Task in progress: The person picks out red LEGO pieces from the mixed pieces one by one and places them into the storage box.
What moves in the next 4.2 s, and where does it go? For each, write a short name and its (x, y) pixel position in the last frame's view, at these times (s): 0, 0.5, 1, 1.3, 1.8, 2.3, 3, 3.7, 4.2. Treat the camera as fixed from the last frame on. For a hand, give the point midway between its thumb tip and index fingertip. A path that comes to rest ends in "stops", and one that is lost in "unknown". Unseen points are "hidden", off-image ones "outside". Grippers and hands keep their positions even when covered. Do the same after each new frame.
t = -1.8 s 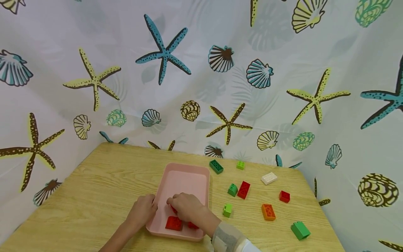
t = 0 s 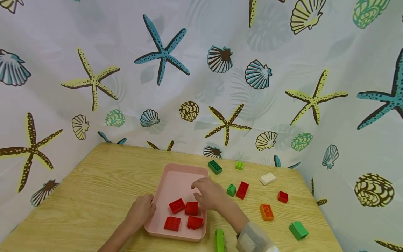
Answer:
right hand: (195, 189) (205, 187) (215, 186) (221, 186) (227, 185) (233, 187) (238, 185) (240, 185) (242, 185)

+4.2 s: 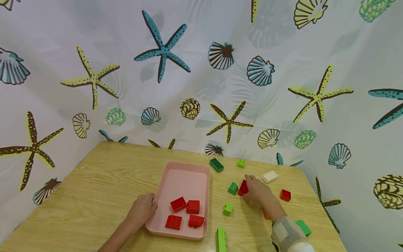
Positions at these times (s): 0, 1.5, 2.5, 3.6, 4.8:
long red LEGO brick: (243, 188) (242, 188) (242, 180) (229, 176) (209, 176)
right hand: (244, 183) (244, 188) (243, 177) (230, 173) (214, 174)

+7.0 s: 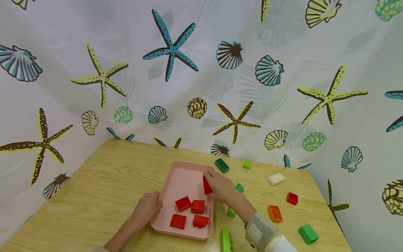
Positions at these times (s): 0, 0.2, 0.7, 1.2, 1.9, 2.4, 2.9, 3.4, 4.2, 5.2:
right hand: (207, 183) (207, 183) (205, 185) (204, 186) (204, 188) (203, 188) (203, 187) (206, 185) (217, 183) (242, 186)

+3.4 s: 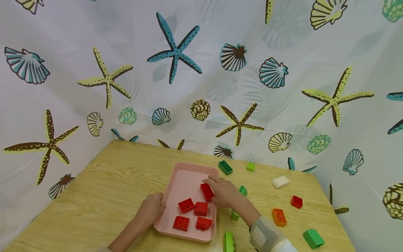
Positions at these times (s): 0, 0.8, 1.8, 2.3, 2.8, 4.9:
right hand: (209, 187) (220, 185) (246, 188) (256, 189) (265, 189) unknown

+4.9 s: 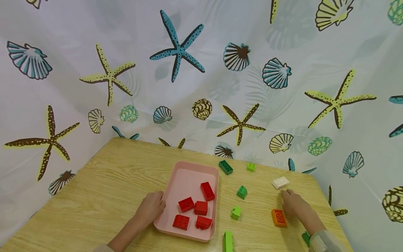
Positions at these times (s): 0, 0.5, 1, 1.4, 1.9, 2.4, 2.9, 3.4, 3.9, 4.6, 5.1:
small red square LEGO brick: hidden hidden hidden hidden hidden hidden (282, 191) (272, 187) (265, 185) (248, 180) (233, 176)

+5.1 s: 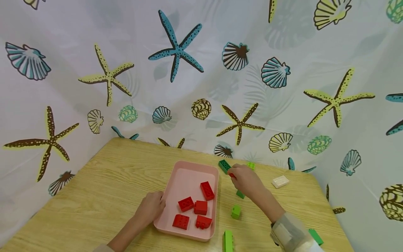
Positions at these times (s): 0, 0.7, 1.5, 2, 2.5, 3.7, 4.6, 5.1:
small red square LEGO brick: (232, 175) (216, 173) (205, 176) (202, 178) (200, 180) (194, 187) (193, 189) (192, 191)
right hand: (229, 174) (215, 172) (204, 174) (201, 176) (200, 177) (194, 186) (193, 189) (192, 190)

